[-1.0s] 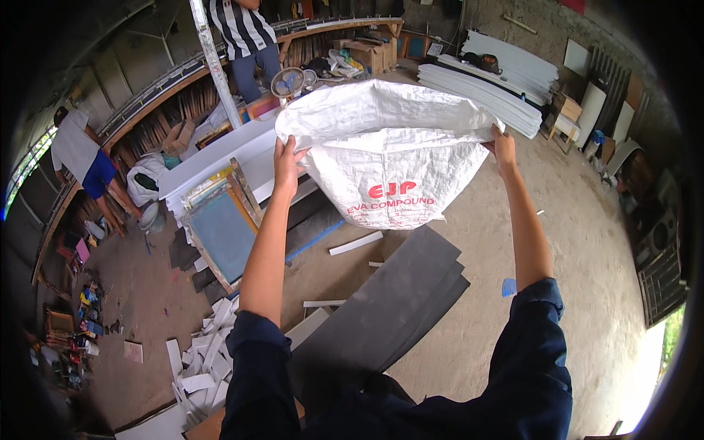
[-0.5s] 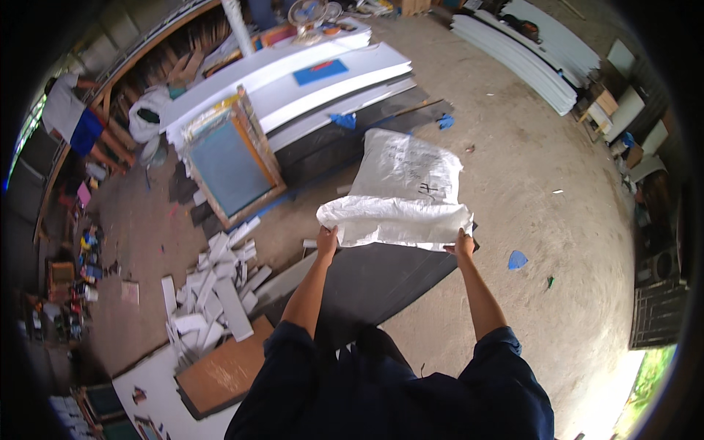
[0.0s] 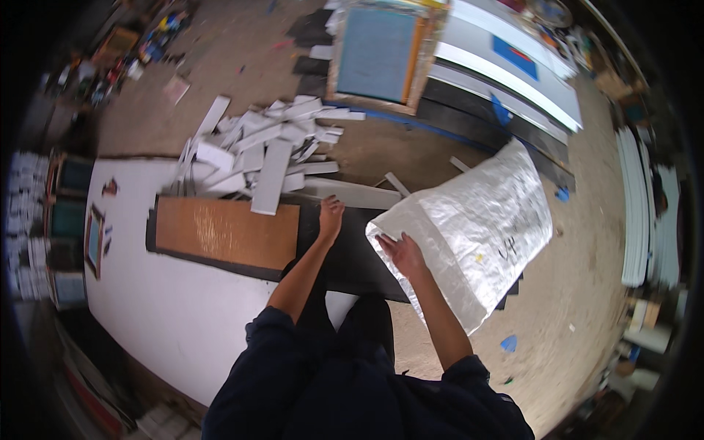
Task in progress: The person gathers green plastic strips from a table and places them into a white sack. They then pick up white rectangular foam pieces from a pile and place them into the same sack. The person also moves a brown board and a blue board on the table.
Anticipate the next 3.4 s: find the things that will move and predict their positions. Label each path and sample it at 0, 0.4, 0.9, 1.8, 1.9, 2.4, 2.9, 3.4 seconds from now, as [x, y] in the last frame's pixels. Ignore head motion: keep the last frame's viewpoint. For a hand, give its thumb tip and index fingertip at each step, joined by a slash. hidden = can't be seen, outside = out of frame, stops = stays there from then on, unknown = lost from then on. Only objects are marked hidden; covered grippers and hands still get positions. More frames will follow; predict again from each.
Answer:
bunch of white foam pieces: [271, 176] [271, 176] [272, 171] [272, 162] [274, 161] [301, 166] [386, 245] [409, 285]
left hand: [345, 203]/[335, 195] [264, 196]/[253, 190] [264, 166]/[248, 163] [275, 164]/[272, 156] [276, 164]/[272, 155] [305, 185]/[296, 167] [360, 231]/[358, 208] [386, 238]/[390, 231]
right hand: [406, 233]/[392, 234] [329, 179]/[332, 188] [286, 165]/[316, 179] [285, 155]/[301, 157] [286, 155]/[300, 155] [316, 172]/[333, 163] [404, 250]/[426, 241] [419, 295]/[429, 286]

